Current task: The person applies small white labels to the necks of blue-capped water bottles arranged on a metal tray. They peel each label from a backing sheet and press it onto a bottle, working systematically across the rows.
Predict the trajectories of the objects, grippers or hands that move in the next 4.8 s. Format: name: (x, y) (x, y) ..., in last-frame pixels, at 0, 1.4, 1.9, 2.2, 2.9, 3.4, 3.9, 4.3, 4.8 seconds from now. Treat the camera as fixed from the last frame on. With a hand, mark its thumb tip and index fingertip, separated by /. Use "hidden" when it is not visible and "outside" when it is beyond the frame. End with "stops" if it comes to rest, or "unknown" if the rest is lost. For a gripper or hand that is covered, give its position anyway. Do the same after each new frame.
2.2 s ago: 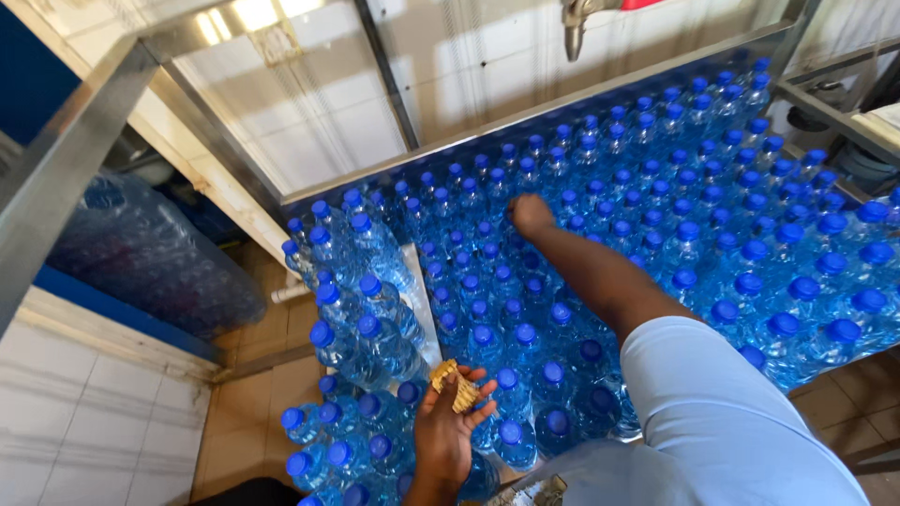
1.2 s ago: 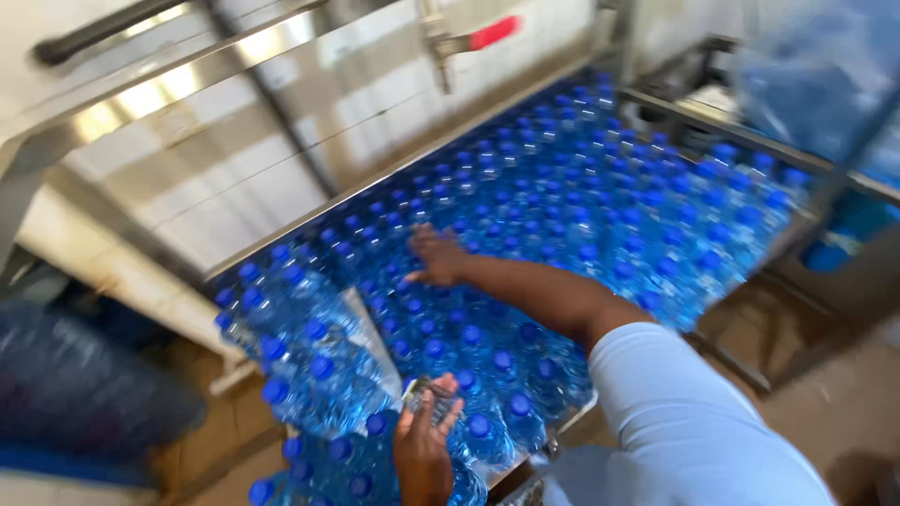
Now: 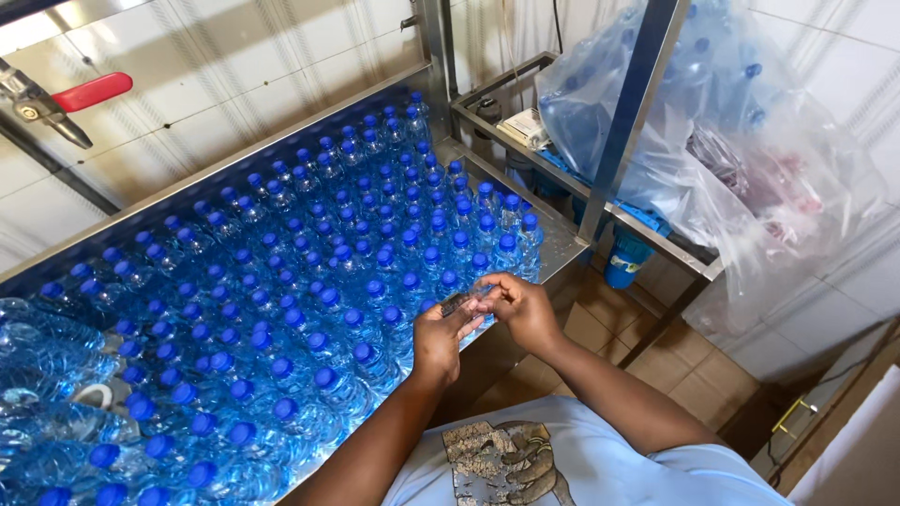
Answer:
stack of small label sheets: (461, 302) (438, 279) (457, 275) (451, 275) (448, 282) (432, 281) (420, 276) (411, 270) (428, 261)
left hand: (479, 307)/(478, 303) (445, 276)/(448, 270) (471, 274)/(468, 272) (462, 278)/(459, 278) (456, 277)/(455, 275) (435, 278)/(440, 272) (424, 277)/(432, 272) (422, 272)/(419, 265) (445, 259)/(436, 257)
right hand: (480, 307)/(478, 285) (484, 263)/(467, 233) (468, 280)/(462, 262) (462, 285)/(463, 256) (475, 277)/(461, 276) (447, 248)/(443, 242) (505, 229)/(506, 203) (524, 233)/(520, 239) (444, 262)/(450, 256)

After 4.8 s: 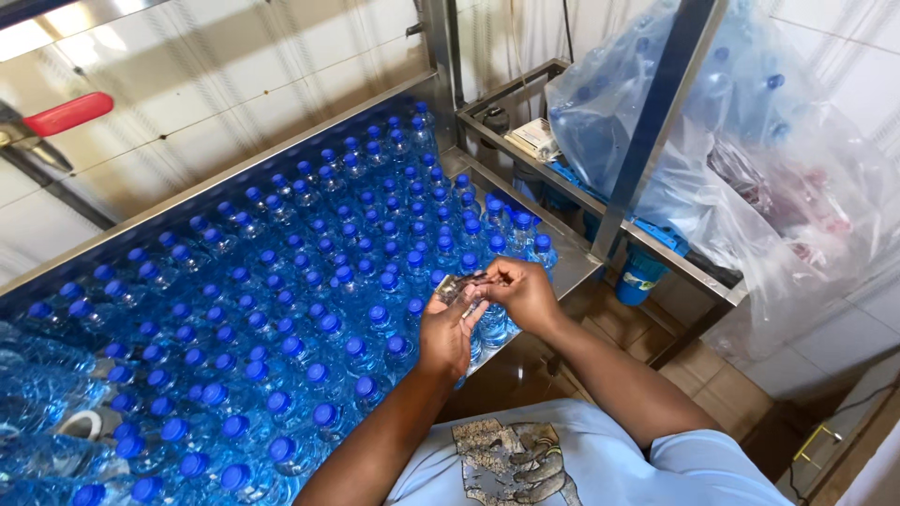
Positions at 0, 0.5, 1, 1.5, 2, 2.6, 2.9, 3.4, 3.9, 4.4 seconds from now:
stack of small label sheets: (457, 290) (454, 304) (448, 307) (435, 309) (431, 306) (435, 302) (434, 305) (418, 305) (415, 307) (418, 300)
left hand: (476, 290)/(466, 285) (471, 299)/(463, 293) (462, 304)/(457, 302) (448, 303)/(445, 298) (434, 298)/(437, 294) (451, 296)/(447, 294) (446, 299)/(444, 297) (427, 297)/(428, 293) (424, 299)/(426, 292) (417, 296)/(423, 288)
right hand: (474, 293)/(481, 287) (467, 306)/(466, 313) (472, 308)/(470, 302) (496, 244)/(496, 233) (487, 241)/(486, 227) (452, 294)/(452, 292) (454, 285)/(451, 280) (470, 228)/(467, 225) (460, 227)/(460, 220) (442, 247)/(456, 209)

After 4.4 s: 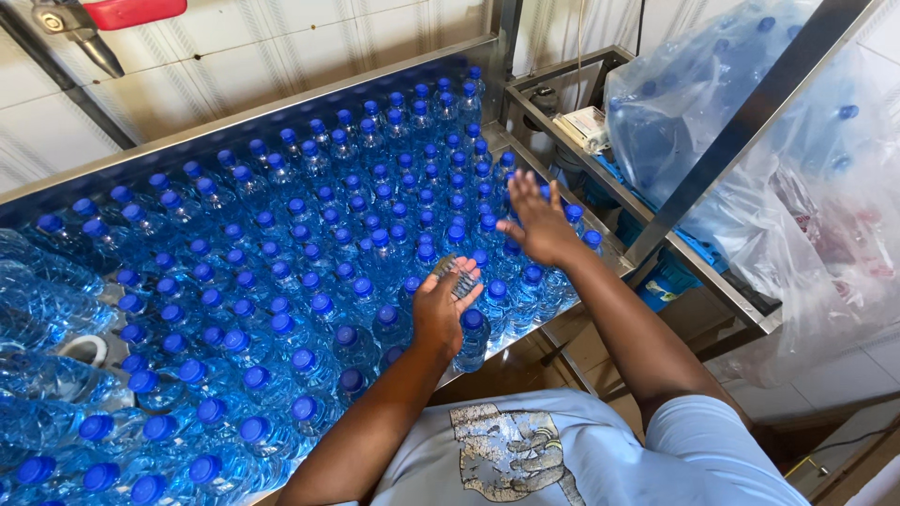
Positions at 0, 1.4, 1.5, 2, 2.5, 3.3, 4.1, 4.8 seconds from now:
stack of small label sheets: (456, 277) (448, 280) (450, 281) (447, 278) (462, 280) (453, 284) (458, 277) (482, 278)
left hand: (458, 273)/(462, 265) (458, 274)/(457, 266) (458, 277)/(458, 267) (446, 284)/(447, 268) (471, 278)/(469, 278) (470, 283)/(466, 281) (474, 280)/(471, 277) (499, 290)/(499, 285)
right hand: (491, 226)/(509, 188) (492, 219)/(488, 213) (482, 218)/(481, 214) (470, 252)/(476, 227) (472, 276)/(471, 271) (521, 241)/(513, 235) (526, 255)/(517, 242) (512, 278)/(502, 261)

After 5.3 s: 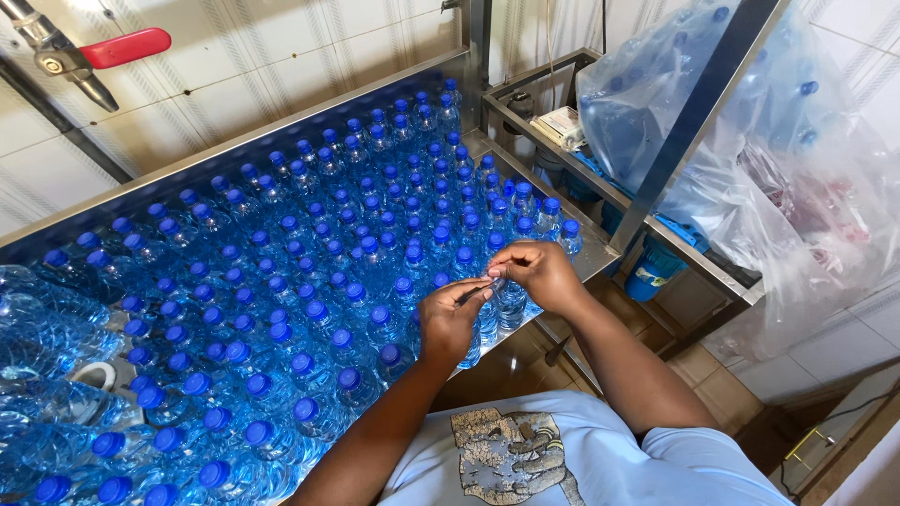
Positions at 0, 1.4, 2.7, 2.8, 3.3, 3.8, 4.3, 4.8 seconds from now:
stack of small label sheets: (474, 291) (442, 275) (435, 276) (438, 278) (439, 279) (445, 284) (427, 287) (413, 281)
left hand: (490, 298)/(493, 292) (455, 278)/(453, 273) (444, 276)/(440, 273) (447, 276)/(443, 273) (452, 278)/(446, 274) (461, 284)/(456, 285) (437, 284)/(435, 280) (415, 281)/(416, 278)
right hand: (488, 280)/(488, 275) (488, 240)/(487, 235) (527, 212)/(553, 177) (525, 227)/(545, 192) (473, 239)/(472, 207) (463, 281)/(462, 272) (448, 240)/(443, 234) (426, 226)/(430, 222)

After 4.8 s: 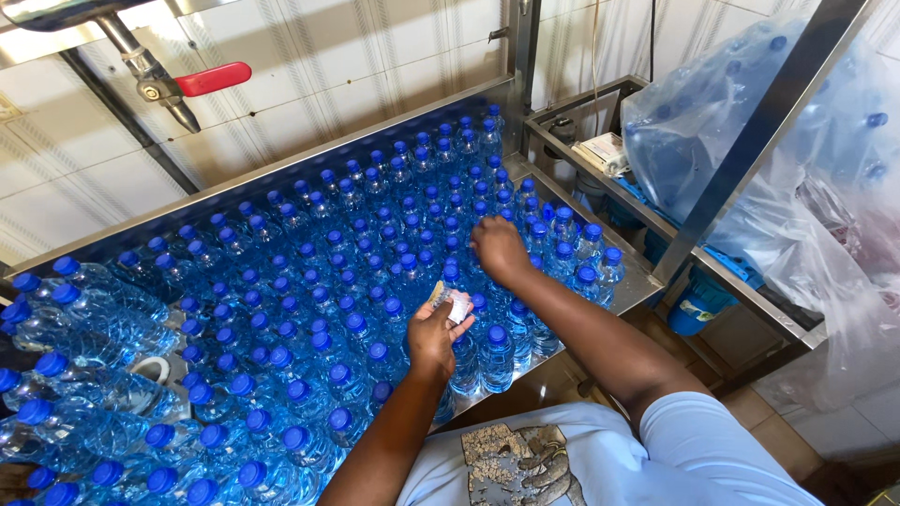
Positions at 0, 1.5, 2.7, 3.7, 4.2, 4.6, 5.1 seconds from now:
stack of small label sheets: (450, 301) (437, 299) (414, 292) (367, 305) (372, 307) (392, 304) (451, 306)
left hand: (452, 301)/(454, 298) (439, 299)/(437, 296) (424, 298)/(420, 297) (377, 299)/(373, 295) (372, 304)/(378, 299) (396, 305)/(395, 299) (463, 307)/(459, 301)
right hand: (465, 248)/(470, 243) (459, 296)/(448, 291) (424, 293)/(421, 288) (405, 260)/(402, 253) (388, 257)/(391, 249) (411, 280)/(401, 268) (470, 296)/(468, 291)

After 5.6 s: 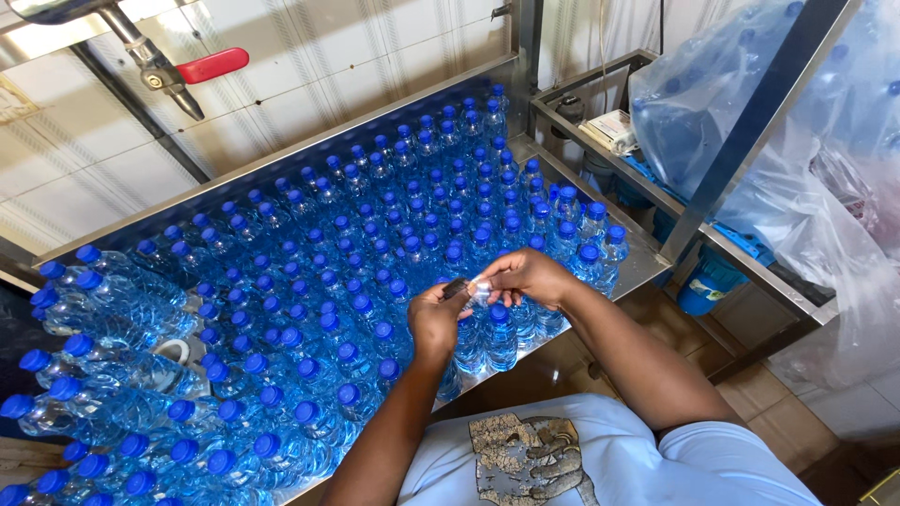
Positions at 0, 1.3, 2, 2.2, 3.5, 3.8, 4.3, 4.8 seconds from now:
stack of small label sheets: (467, 290) (474, 284) (439, 283) (426, 280) (448, 310) (417, 315) (402, 318) (429, 320)
left hand: (471, 295)/(469, 288) (480, 285)/(476, 286) (451, 282)/(445, 278) (437, 278)/(431, 276) (459, 314)/(455, 310) (427, 316)/(422, 315) (403, 321)/(404, 320) (436, 318)/(434, 314)
right hand: (483, 289)/(475, 285) (486, 285)/(484, 280) (496, 281)/(490, 274) (475, 286)/(476, 280) (479, 314)/(462, 311) (452, 288)/(444, 277) (435, 317)/(427, 291) (435, 318)/(432, 316)

